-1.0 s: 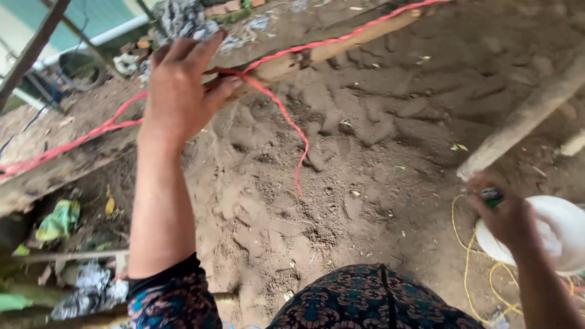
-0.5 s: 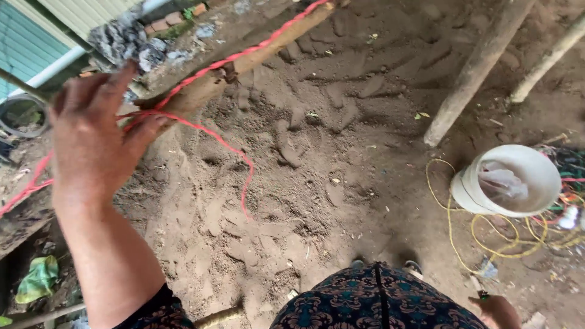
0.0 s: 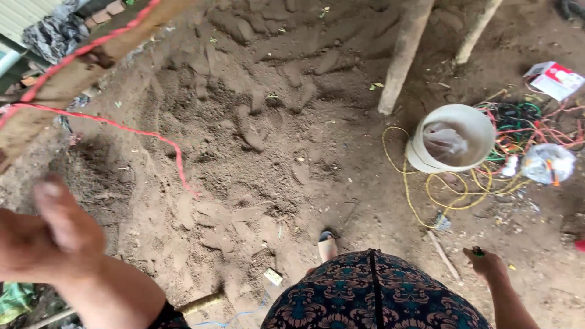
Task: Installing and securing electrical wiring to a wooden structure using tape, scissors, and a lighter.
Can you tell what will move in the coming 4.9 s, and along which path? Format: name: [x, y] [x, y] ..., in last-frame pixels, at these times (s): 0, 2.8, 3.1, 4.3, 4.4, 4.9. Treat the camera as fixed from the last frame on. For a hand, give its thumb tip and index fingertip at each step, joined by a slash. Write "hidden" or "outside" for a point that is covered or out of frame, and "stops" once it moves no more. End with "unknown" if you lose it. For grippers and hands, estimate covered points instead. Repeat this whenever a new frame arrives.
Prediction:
green lighter: [478, 251] outside outside [488, 143] [487, 131] [327, 141]
black electrical tape roll: hidden outside outside [435, 164] [433, 177] [281, 208]
left hand: [89, 192]/[52, 173] [335, 180]/[318, 170] [369, 15]/[335, 12] [439, 156]/[429, 120] [442, 176]/[410, 122] [288, 208]/[233, 158]
right hand: [464, 250]/[471, 263] outside outside [455, 141]/[452, 142] [449, 136]/[454, 139] [306, 155]/[311, 162]

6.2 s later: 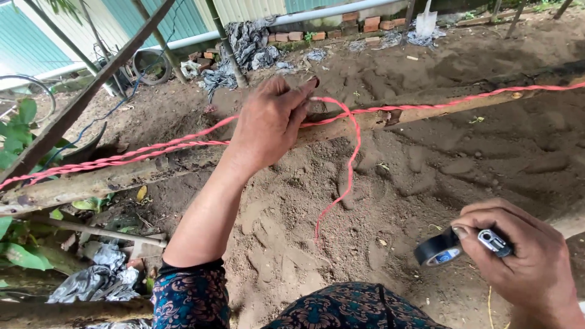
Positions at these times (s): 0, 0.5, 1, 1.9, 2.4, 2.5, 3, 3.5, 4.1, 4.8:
green lighter: [494, 242] [499, 228] [520, 226] outside outside [575, 81] [514, 48] [421, 108] [427, 107] [430, 101]
black electrical tape roll: [439, 249] [440, 236] [440, 232] [521, 246] [498, 163] [495, 140] [451, 129] [396, 148] [397, 150] [404, 153]
red twisted wire: [336, 102] [349, 109] [360, 114] [396, 100] [399, 106] [400, 106] [402, 104] [396, 98] [385, 96] [368, 103]
left hand: [308, 106]/[313, 82] [335, 103]/[341, 99] [358, 124]/[351, 104] [376, 84]/[382, 91] [397, 138]/[396, 96] [396, 144]/[401, 95] [383, 122]/[396, 89] [386, 117]/[402, 82] [411, 161]/[386, 135] [390, 163]/[390, 135]
right hand: [459, 225]/[462, 227] [458, 211]/[464, 214] [477, 202]/[479, 207] [572, 226]/[566, 228] [550, 108]/[556, 111] [535, 85]/[537, 91] [475, 74]/[470, 72] [407, 119]/[392, 83] [409, 120]/[391, 92] [409, 110]/[407, 112]

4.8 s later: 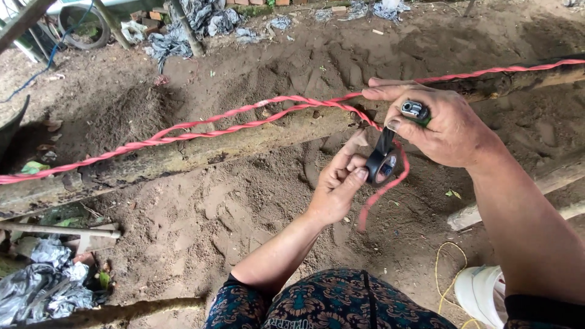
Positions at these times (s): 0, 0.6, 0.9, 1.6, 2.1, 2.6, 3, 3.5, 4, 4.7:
green lighter: [414, 111] [405, 112] [407, 114] [434, 172] [408, 193] [367, 205] [396, 223] [447, 56] [439, 122] [412, 151]
black electrical tape roll: [381, 165] [366, 186] [366, 207] [354, 222] [336, 205] [304, 104] outside outside outside [413, 21]
red twisted wire: [343, 106] [343, 106] [343, 106] [343, 106] [343, 106] [343, 106] [343, 106] [343, 106] [343, 106] [354, 108]
left hand: [365, 174]/[366, 141] [360, 201]/[325, 157] [362, 228]/[324, 187] [358, 229]/[328, 183] [335, 212]/[344, 202] [303, 142]/[314, 137] [336, 10]/[352, 9] outside outside [409, 51]/[428, 65]
right hand: [390, 119]/[387, 122] [386, 114]/[381, 119] [387, 115]/[383, 120] [397, 167]/[401, 163] [387, 207]/[386, 202] [360, 194]/[359, 187] [379, 207]/[383, 187] [393, 79]/[406, 64] [404, 122]/[404, 135] [406, 137]/[401, 128]

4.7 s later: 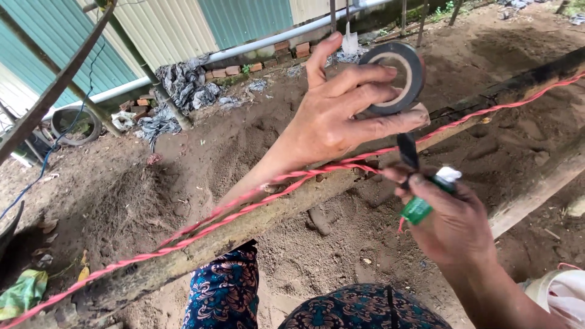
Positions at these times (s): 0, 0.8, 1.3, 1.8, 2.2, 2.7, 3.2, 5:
green lighter: [428, 197] [495, 149] [481, 155] [492, 141] [489, 171] [446, 200] [390, 178] [515, 113]
black electrical tape roll: [391, 79] [373, 78] [360, 110] [368, 116] [370, 117] [372, 117] [364, 123] [375, 110]
red twisted wire: [355, 165] [393, 154] [397, 154] [405, 143] [416, 141] stops
left hand: [398, 108]/[422, 118] [393, 111]/[404, 113] [362, 138]/[381, 131] [368, 148]/[382, 150] [366, 150]/[380, 150] [367, 144]/[384, 148] [365, 149]/[376, 151] [356, 126]/[358, 127]
right hand: [416, 182]/[409, 176] [463, 148]/[445, 152] [449, 152]/[446, 166] [472, 155]/[458, 139] [455, 189]/[456, 191] [416, 202]/[408, 208] [373, 163]/[375, 160] [463, 123]/[465, 93]

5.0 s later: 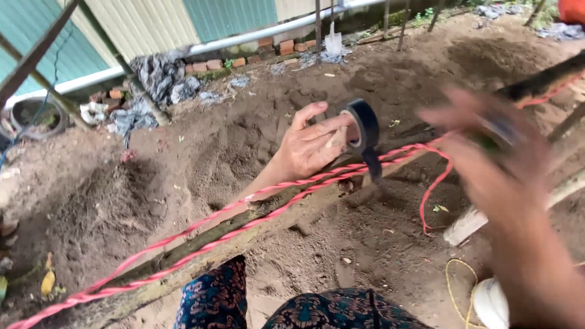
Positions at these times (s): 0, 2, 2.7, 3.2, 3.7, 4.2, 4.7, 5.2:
green lighter: [494, 137] [349, 86] [401, 117] [380, 181] [375, 173] [375, 166] [375, 165] [496, 219]
black electrical tape roll: [360, 126] [334, 119] [331, 133] [335, 136] [351, 194] [355, 194] [387, 213] [417, 233]
left hand: [341, 140]/[344, 143] [338, 191]/[312, 138] [320, 135]/[326, 137] [321, 147]/[315, 129] [353, 206]/[351, 198] [370, 206]/[338, 195] [402, 227]/[347, 203] [430, 262]/[402, 236]
right hand: [445, 144]/[448, 114] [331, 117]/[326, 102] [375, 133]/[372, 112] [372, 181]/[358, 152] [373, 187]/[355, 141] [379, 188]/[354, 139] [384, 182]/[358, 134] [464, 223]/[462, 191]

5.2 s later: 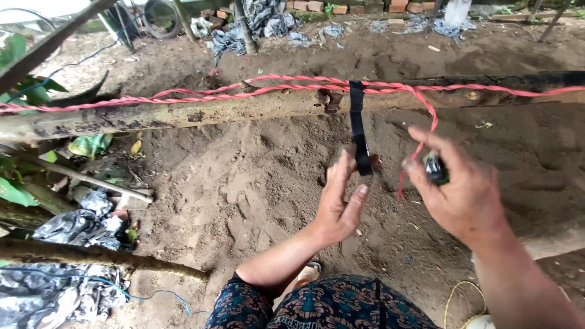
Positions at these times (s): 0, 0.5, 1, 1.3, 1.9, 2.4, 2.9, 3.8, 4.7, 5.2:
green lighter: [435, 169] [411, 161] [389, 122] [386, 119] [394, 156] [398, 173] [394, 172] [390, 150] [405, 276] outside
black electrical tape roll: [363, 159] [358, 154] [356, 152] [363, 167] [359, 178] [347, 177] [344, 176] [351, 155] [350, 148] [350, 148]
left hand: [366, 190]/[345, 153] [357, 174]/[324, 134] [353, 174]/[323, 140] [360, 189]/[333, 156] [366, 198]/[330, 161] [329, 170]/[313, 137] [327, 164]/[327, 136] [342, 162]/[352, 132] [326, 157]/[323, 141] [337, 261]/[331, 240]
right hand: [408, 165]/[415, 133] [384, 177]/[385, 149] [367, 126]/[360, 125] [360, 117]/[363, 126] [374, 161]/[367, 154] [385, 191]/[377, 173] [373, 187]/[376, 177] [373, 156]/[372, 134] [392, 277]/[393, 269] outside

